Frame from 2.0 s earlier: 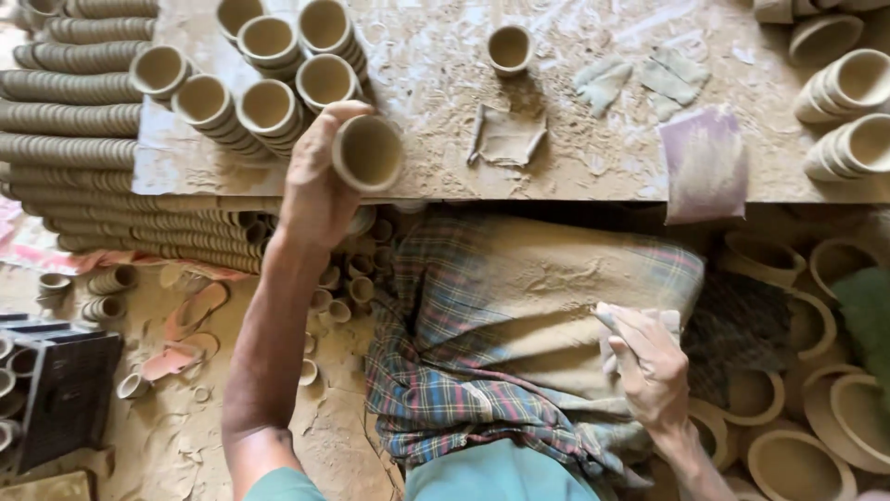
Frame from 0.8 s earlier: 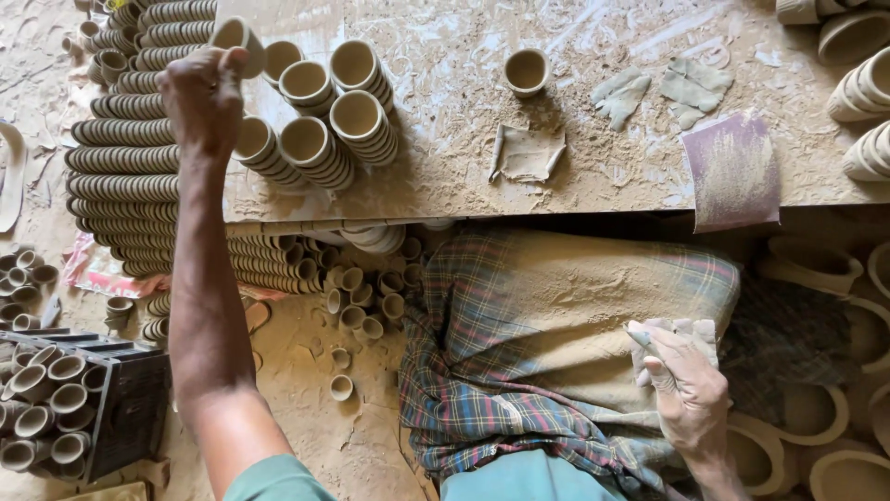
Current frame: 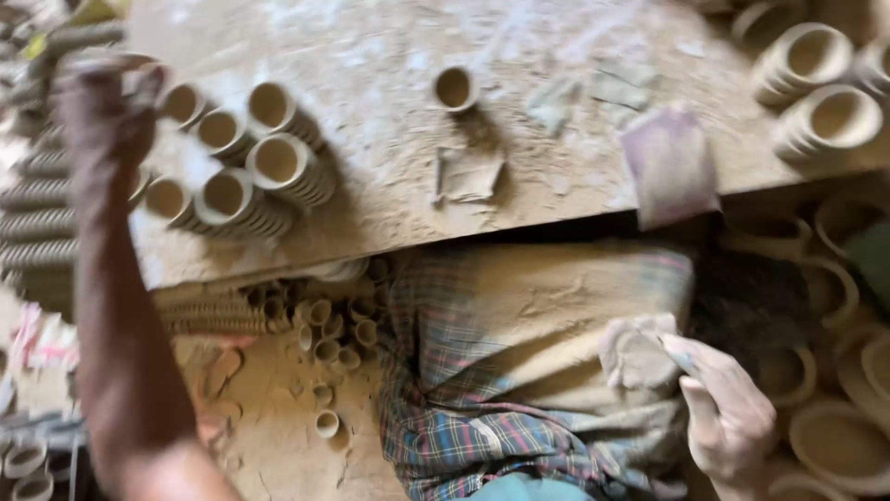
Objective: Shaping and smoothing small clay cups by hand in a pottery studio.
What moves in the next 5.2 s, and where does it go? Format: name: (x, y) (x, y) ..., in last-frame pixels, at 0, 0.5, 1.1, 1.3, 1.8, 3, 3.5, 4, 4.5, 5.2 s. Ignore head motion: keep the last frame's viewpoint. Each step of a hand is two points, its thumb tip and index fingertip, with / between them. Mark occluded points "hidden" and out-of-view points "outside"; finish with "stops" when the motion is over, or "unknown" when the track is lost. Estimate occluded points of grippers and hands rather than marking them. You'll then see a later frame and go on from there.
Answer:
small clay cup: (455, 89) (441, 98) (423, 110) (473, 181) (487, 259) (586, 310) (587, 321) (610, 335) (605, 335) hidden
worn dusty beige sandpaper piece: (640, 354) (640, 354) (640, 354) (640, 354) (640, 354) (633, 337) (636, 346) (645, 353) (629, 346) (601, 308)
small blue-grey sandpaper scrap: (683, 360) (728, 395) (586, 362) (503, 363) hidden (504, 377) stops
left hand: (170, 89)/(172, 82) (516, 106)/(517, 60) (399, 113)/(408, 79) (441, 178)/(475, 151) (483, 282)/(483, 228) (569, 318)/(589, 287) (561, 309)/(591, 296) (609, 364)/(612, 310) (604, 326)/(602, 308) (575, 322)/(589, 314)
right hand: (685, 368)/(680, 345) (737, 408)/(731, 377) (599, 379)/(586, 364) (513, 381)/(503, 367) (475, 416)/(465, 365) (673, 327)/(645, 304) (643, 327)/(646, 301) (644, 287)/(643, 312) (636, 300)/(614, 307) (532, 317)/(530, 300)

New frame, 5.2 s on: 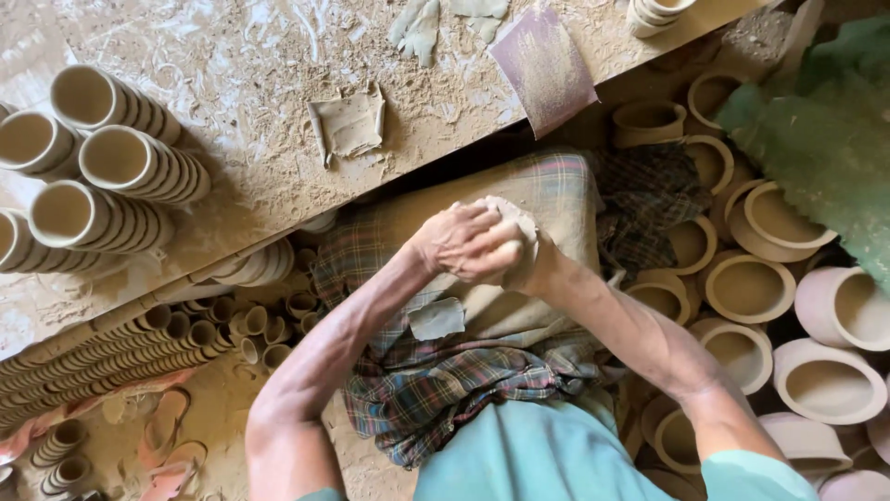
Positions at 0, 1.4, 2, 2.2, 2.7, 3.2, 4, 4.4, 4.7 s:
small clay cup: hidden hidden hidden hidden (512, 216) (503, 227) (530, 243) (528, 238) (526, 234)
worn dusty beige sandpaper piece: (517, 228) (510, 252) (551, 216) (554, 215) (561, 213) (562, 230) (548, 248) (543, 231) (553, 228)
left hand: (499, 249)/(508, 237) (514, 200)/(517, 194) (530, 213)/(538, 206) (522, 197)/(520, 180) (511, 219)/(507, 213) (481, 200)/(505, 208) (529, 223)/(533, 209) (521, 268)/(531, 253) (522, 205)/(523, 194)
right hand: (455, 255)/(450, 241) (514, 221)/(508, 222) (532, 196)/(529, 193) (555, 181)/(544, 203) (571, 159)/(561, 179) (555, 173)/(552, 197) (549, 221)/(514, 213) (492, 244)/(489, 229) (523, 217)/(514, 212)

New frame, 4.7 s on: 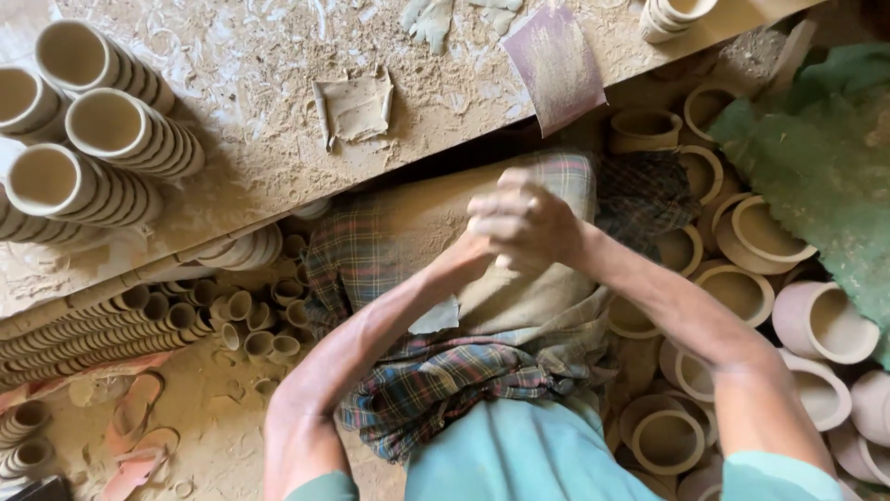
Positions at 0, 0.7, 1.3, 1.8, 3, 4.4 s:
small clay cup: (524, 225) (522, 214) (559, 218) (549, 220) (558, 240) (565, 243)
worn dusty beige sandpaper piece: (554, 219) (577, 214) (589, 218) (581, 221) (577, 225) (584, 232)
left hand: (519, 198)/(519, 186) (514, 201)/(508, 189) (561, 243)/(548, 189) (554, 250)/(536, 191) (556, 264)/(546, 218) (559, 264)/(544, 215)
right hand: (527, 205)/(515, 201) (599, 147)/(585, 177) (609, 167)/(584, 167) (603, 190)/(553, 178) (592, 255)/(570, 199) (608, 253)/(584, 202)

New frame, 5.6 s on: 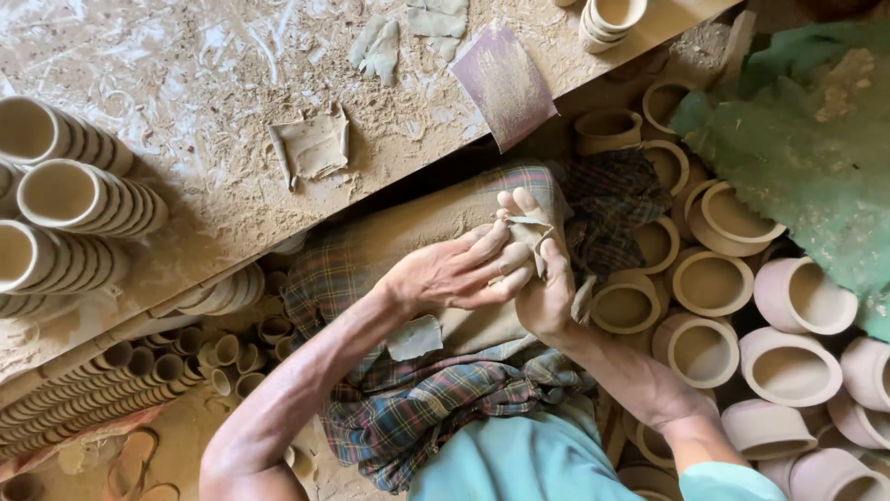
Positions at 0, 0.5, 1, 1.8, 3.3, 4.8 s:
small clay cup: (520, 250) (516, 255) (495, 229) (511, 231) (504, 251) (495, 230)
worn dusty beige sandpaper piece: (533, 232) (530, 242) (525, 226) (526, 218) (515, 233) (520, 218)
left hand: (501, 274)/(529, 251) (512, 271)/(501, 237) (472, 269)/(504, 252) (513, 262)/(503, 213) (483, 281)/(515, 258) (474, 266)/(499, 242)
right hand: (551, 243)/(527, 196) (547, 260)/(521, 208) (536, 201)/(494, 177) (537, 224)/(522, 176) (529, 231)/(498, 198) (532, 201)/(491, 180)

